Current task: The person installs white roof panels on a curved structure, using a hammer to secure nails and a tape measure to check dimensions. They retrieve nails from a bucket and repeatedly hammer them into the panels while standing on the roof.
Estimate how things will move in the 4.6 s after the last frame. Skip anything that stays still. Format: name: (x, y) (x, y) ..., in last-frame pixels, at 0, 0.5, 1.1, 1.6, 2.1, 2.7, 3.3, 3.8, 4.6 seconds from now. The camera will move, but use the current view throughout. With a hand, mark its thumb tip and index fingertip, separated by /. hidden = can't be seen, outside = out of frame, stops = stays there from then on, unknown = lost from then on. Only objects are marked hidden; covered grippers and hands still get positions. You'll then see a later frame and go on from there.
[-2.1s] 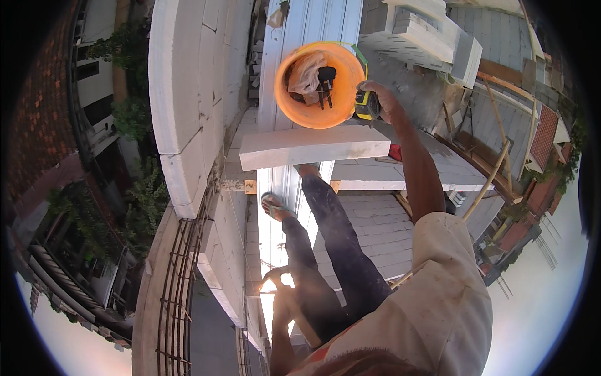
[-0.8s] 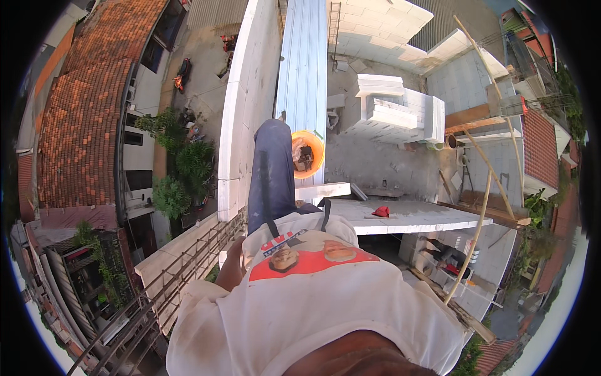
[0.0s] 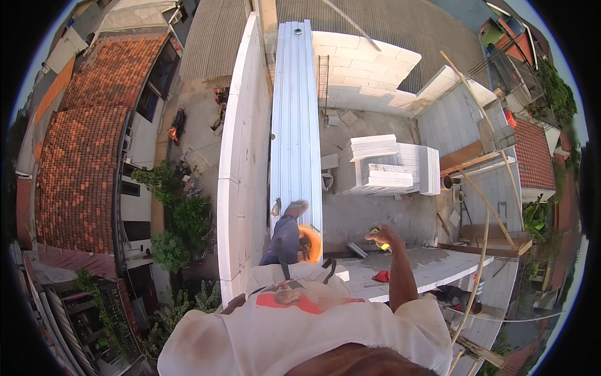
yellow and black tape measure: (380, 242) (362, 194) hidden hidden (350, 82) (346, 49) (337, 20) (305, 27) (284, 42)
claw hammer with wooden handle: hidden (240, 248) (235, 205) (237, 155) (247, 121) (258, 88) (273, 60) (278, 57) (287, 65)
left hand: (246, 301)/(242, 302) (246, 233)/(244, 237) (247, 193)/(247, 194) (248, 137)/(248, 140) (253, 125)/(252, 131) (264, 59)/(260, 67) (273, 35)/(269, 43) (279, 46)/(274, 49) (281, 45)/(279, 48)
right hand: (368, 239)/(372, 233) (348, 189)/(352, 188) (351, 221)/(356, 224) (350, 171)/(356, 177) (338, 75)/(342, 79) (334, 46)/(339, 52) (326, 21)/(330, 25) (298, 27)/(299, 30) (280, 39)/(282, 41)

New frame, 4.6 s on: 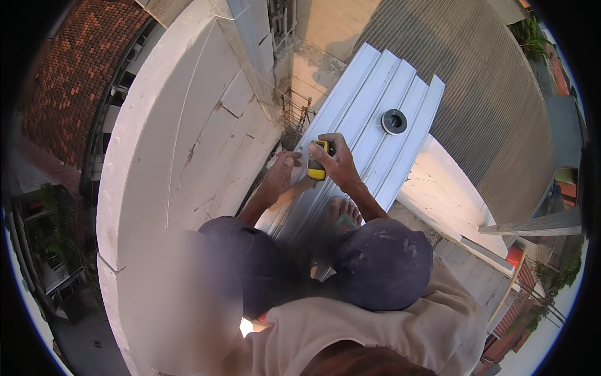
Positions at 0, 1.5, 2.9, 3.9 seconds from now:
yellow and black tape measure: (317, 161) (226, 199) (227, 158) (227, 158)
left hand: (299, 169)/(298, 156) (231, 205)/(222, 181) (234, 160)/(224, 139) (235, 160)/(224, 138)
right hand: (310, 148)/(319, 141) (310, 71)/(315, 67) (337, 133)/(345, 120) (337, 132)/(344, 120)

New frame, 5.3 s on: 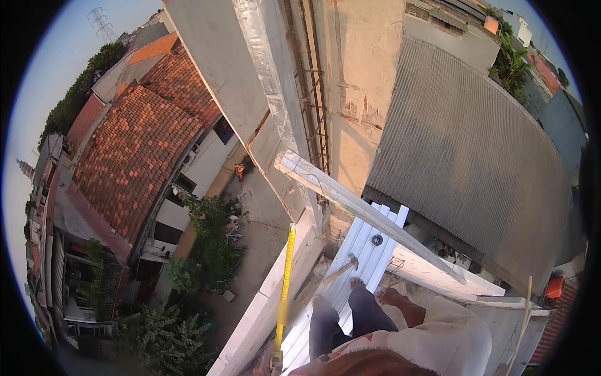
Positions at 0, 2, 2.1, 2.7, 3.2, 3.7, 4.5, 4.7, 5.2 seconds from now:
yellow and black tape measure: (276, 361) (251, 256) stops
left hand: (285, 350)/(274, 335) (265, 260)/(243, 231) stops
right hand: (374, 294)/(379, 297) (397, 279)/(398, 280) (396, 279)/(397, 279) (394, 273)/(396, 270) (394, 275)/(396, 274) (398, 281)/(398, 283) stops

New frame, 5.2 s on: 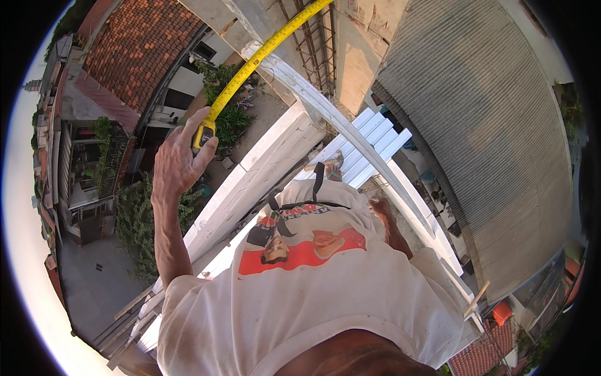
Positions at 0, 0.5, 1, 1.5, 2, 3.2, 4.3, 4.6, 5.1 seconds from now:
yellow and black tape measure: (205, 134) (203, 138) (202, 138) (204, 136) (199, 169) (274, 229) (359, 140) (355, 141) (350, 141)
left hand: (213, 139)/(205, 110) (210, 142)/(203, 111) (207, 143)/(202, 112) (210, 143)/(203, 111) (209, 175)/(197, 144) (289, 240)/(271, 218) (310, 197)/(315, 196) (311, 194)/(313, 193) (313, 192)/(316, 192)
right hand: (368, 199)/(368, 202) (367, 199)/(366, 201) (361, 200)/(361, 200) (363, 198)/(364, 203) (365, 199)/(366, 203) (284, 201)/(284, 201) (356, 148)/(363, 135) (354, 147)/(358, 134) (334, 169)/(338, 174)

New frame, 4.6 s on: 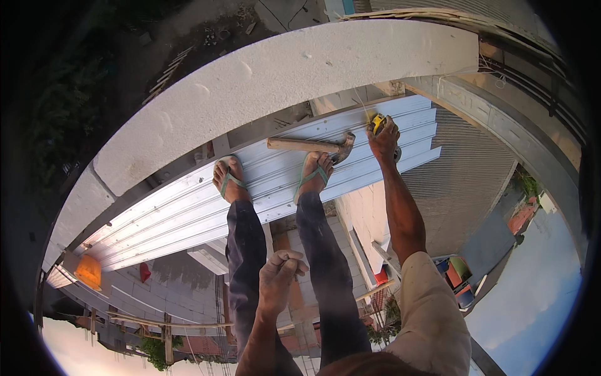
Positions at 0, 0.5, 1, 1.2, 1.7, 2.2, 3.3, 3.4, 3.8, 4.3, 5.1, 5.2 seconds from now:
claw hammer with wooden handle: (312, 146) (309, 147) (319, 158) (346, 173) (305, 285) (279, 340) outside outside outside outside hidden hidden
thin metal nail: hidden hidden hidden hidden (296, 243) (269, 268) hidden hidden hidden hidden outside outside
left hand: (293, 259)/(299, 256) (296, 250)/(301, 247) (291, 250)/(294, 247) (287, 247)/(289, 244) (283, 248)/(287, 244) (236, 274)/(245, 268) outside outside outside outside (368, 128)/(323, 86) (407, 89)/(370, 22)
right hand: (368, 130)/(388, 116) (314, 145)/(312, 152) (320, 145)/(316, 144) (337, 167)/(338, 174) (298, 267)/(302, 253) (276, 310)/(282, 302) outside outside outside outside outside outside

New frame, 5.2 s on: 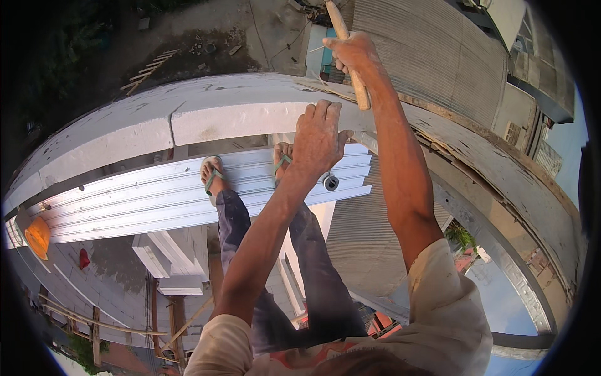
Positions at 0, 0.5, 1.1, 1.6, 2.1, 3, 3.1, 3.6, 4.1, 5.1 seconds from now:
claw hammer with wooden handle: (346, 42) (320, 39) (336, 67) (349, 40) (326, 67) (330, 68) (332, 69) (363, 67) (360, 57) (361, 77)
thin metal nail: (316, 49) hidden hidden (306, 75) stops
left hand: (346, 134)/(338, 105) (365, 115)/(368, 105) (374, 116)/(372, 109) (372, 114)/(370, 105) (371, 114)/(371, 106) (373, 114)/(370, 108) (374, 114)/(372, 107) (373, 115)/(369, 109) (370, 112)/(364, 106) (371, 114)/(369, 109)
right hand: (326, 42)/(336, 52) (333, 49)/(337, 51) (334, 74)/(342, 78) (337, 45)/(348, 48) (326, 77)/(333, 79) (328, 78)/(336, 80) (328, 76)/(337, 79) (355, 70)/(359, 53) (353, 63)/(360, 49) (361, 66)/(359, 48)

